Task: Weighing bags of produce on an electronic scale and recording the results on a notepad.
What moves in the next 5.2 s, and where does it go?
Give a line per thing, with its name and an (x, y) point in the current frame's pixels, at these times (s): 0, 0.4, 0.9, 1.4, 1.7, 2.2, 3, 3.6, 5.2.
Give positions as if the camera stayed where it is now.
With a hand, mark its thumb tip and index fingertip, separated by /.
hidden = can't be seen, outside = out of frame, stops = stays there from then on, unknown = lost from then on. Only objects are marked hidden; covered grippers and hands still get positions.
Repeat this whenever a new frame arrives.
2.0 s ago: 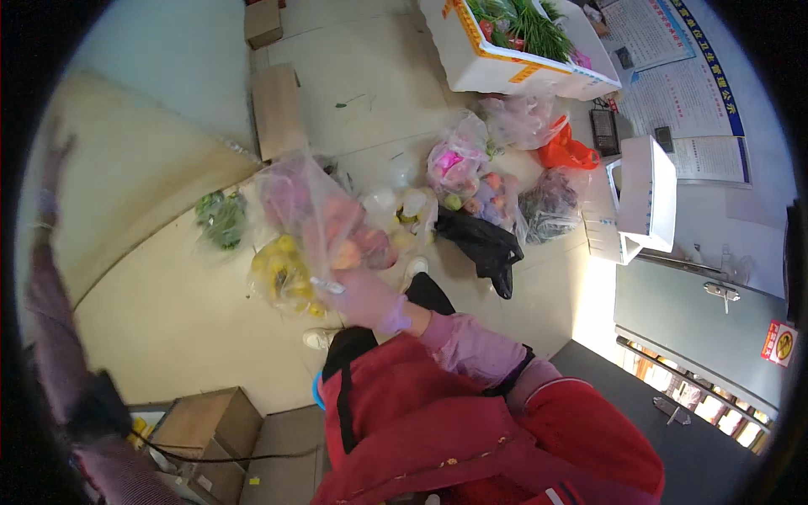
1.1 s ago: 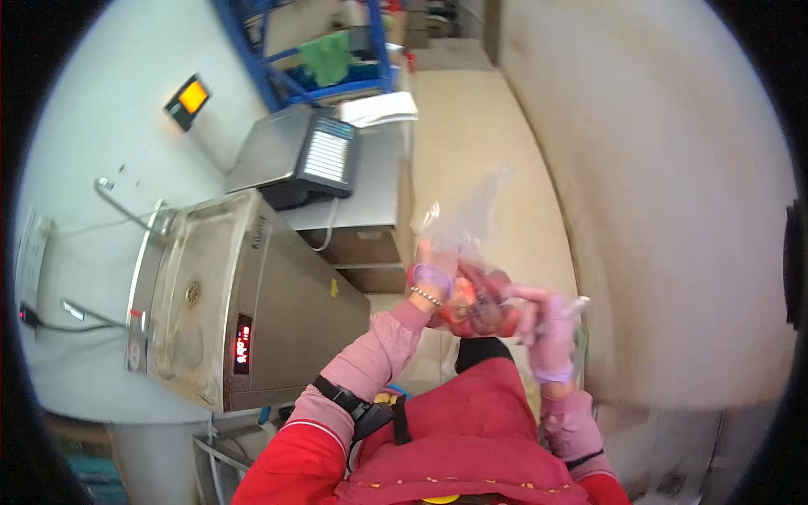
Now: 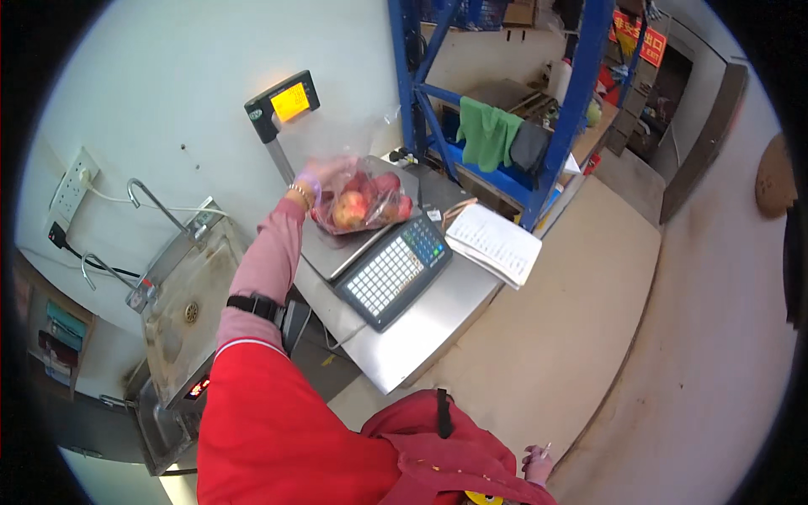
clear bag of red apples: (361, 199) (361, 179) (369, 180) (317, 349) outside hidden outside hidden hidden
white pen: (545, 451) (556, 395) (551, 380) (526, 313) hidden hidden hidden hidden hidden
left hand: (355, 160)/(350, 168) (354, 216)/(326, 151) (385, 170)/(341, 124) (274, 266)/(270, 258) (289, 449)/(295, 445) outside unknown
right hand: (537, 448)/(529, 450) (548, 392)/(541, 397) (542, 379)/(536, 385) (505, 332)/(501, 328) (373, 462)/(346, 446) outside outside unknown

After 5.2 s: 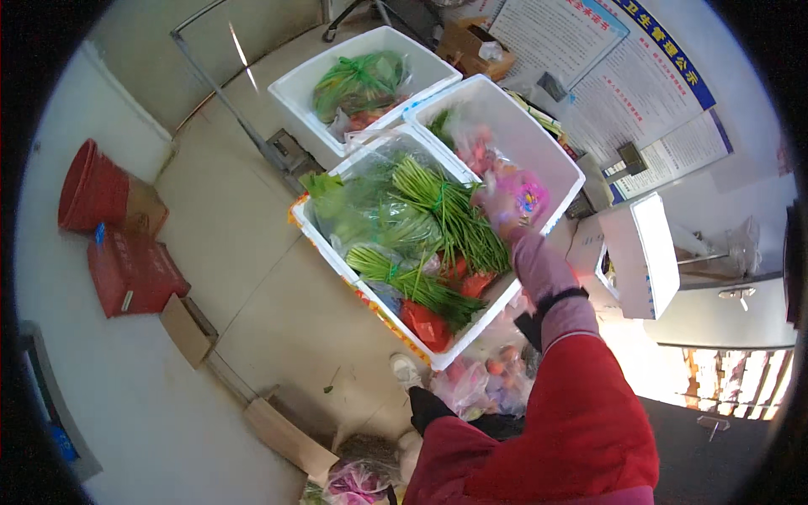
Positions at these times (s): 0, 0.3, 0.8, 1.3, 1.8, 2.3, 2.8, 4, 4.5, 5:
clear bag of red apples: (477, 149) (511, 150) hidden hidden hidden hidden hidden hidden hidden hidden
white pen: hidden (458, 355) (421, 486) outside outside outside outside outside stops
right hand: (483, 189)/(485, 185) (457, 342)/(465, 339) (458, 479)/(455, 465) outside outside outside outside outside stops

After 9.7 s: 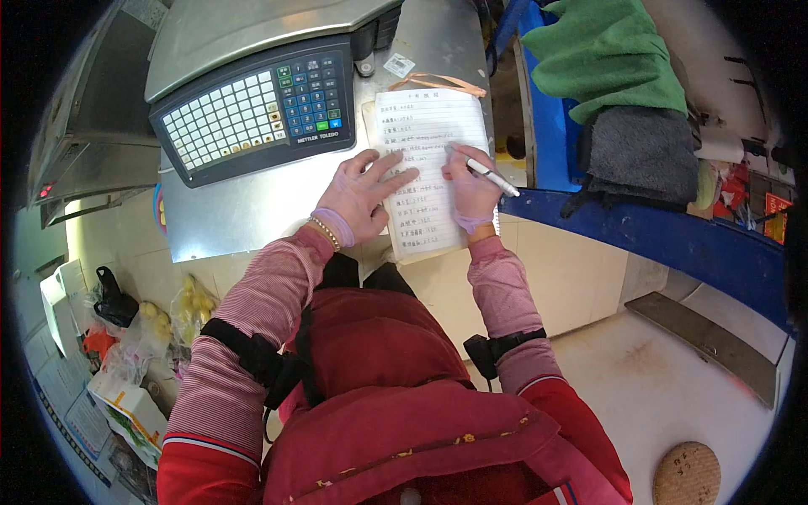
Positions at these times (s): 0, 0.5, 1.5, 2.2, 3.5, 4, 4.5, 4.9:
white pen: (487, 173) (487, 173) (388, 322) (143, 324) (76, 309) (85, 328) (106, 331) (105, 362)
left hand: (377, 210)/(415, 173) (378, 208)/(415, 173) (263, 298)/(256, 271) outside outside (112, 323)/(117, 321) (90, 316)/(93, 314) (78, 292)/(85, 284)
right hand: (453, 157)/(453, 149) (457, 158)/(455, 148) (358, 315)/(353, 315) (146, 325)/(141, 324) (75, 311)/(76, 305) (85, 328)/(85, 323) (105, 331)/(105, 327) (105, 361)/(105, 361)

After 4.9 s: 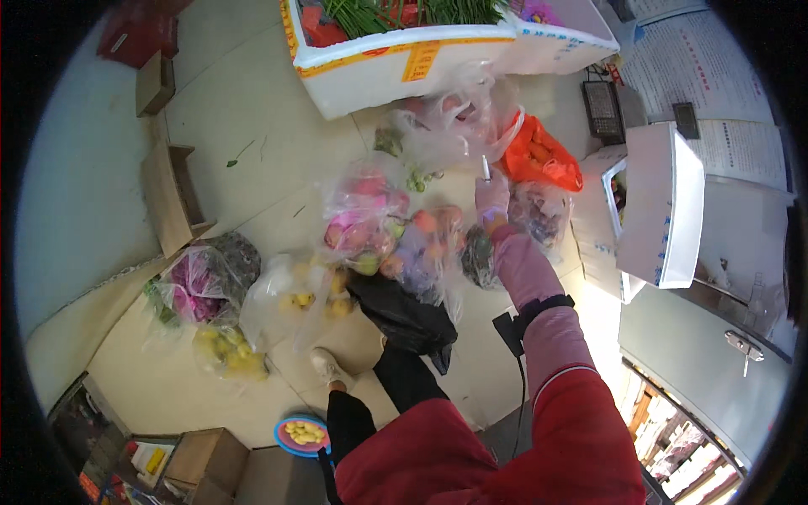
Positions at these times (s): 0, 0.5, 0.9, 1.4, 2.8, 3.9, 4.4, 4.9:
white pen: (486, 169) (480, 184) (476, 196) (471, 209) hidden (495, 177) (480, 205) (467, 230)
large clear bag of tomatoes: (465, 124) (465, 124) (467, 118) (463, 126) (484, 195) (474, 194) (473, 199) (470, 191)
left hand: outside outside outside outside (277, 495)/(278, 491) (288, 495)/(286, 492) (299, 495)/(296, 493) (309, 504)/(308, 499)
right hand: (480, 177)/(490, 167) (408, 219)/(413, 210) (474, 158)/(476, 139) (488, 212)/(490, 213) (513, 235)/(510, 233) (508, 185)/(506, 181) (492, 278)/(482, 248) (475, 240)/(477, 236)

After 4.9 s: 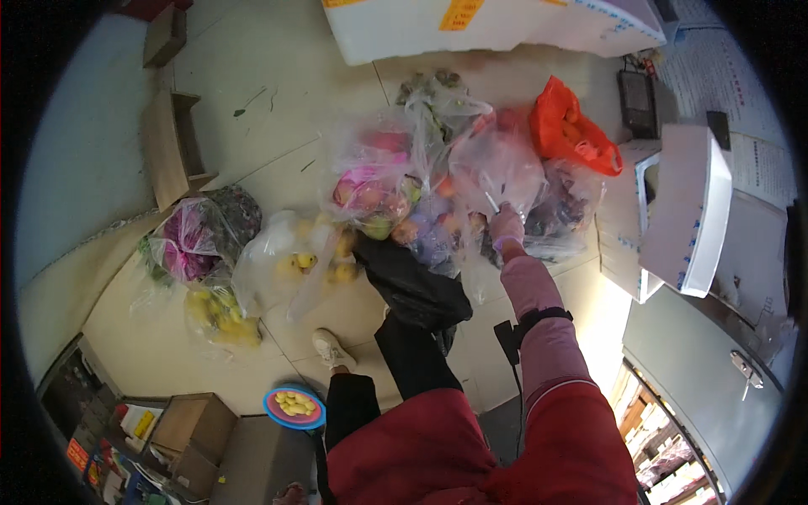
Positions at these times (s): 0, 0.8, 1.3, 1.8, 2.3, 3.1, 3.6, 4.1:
white pen: (492, 203) outside outside (88, 416) (77, 380) (109, 414) (111, 411) (113, 408)
large clear bag of tomatoes: (496, 164) (266, 454) (185, 501) outside outside outside outside outside
left hand: (294, 489)/(293, 482) (318, 477)/(261, 432) (178, 472)/(172, 466) outside outside outside outside outside
right hand: (500, 215)/(502, 212) outside outside (96, 420)/(98, 419) (80, 379)/(81, 378) (110, 414)/(109, 412) (110, 400)/(109, 398) (111, 407)/(111, 403)

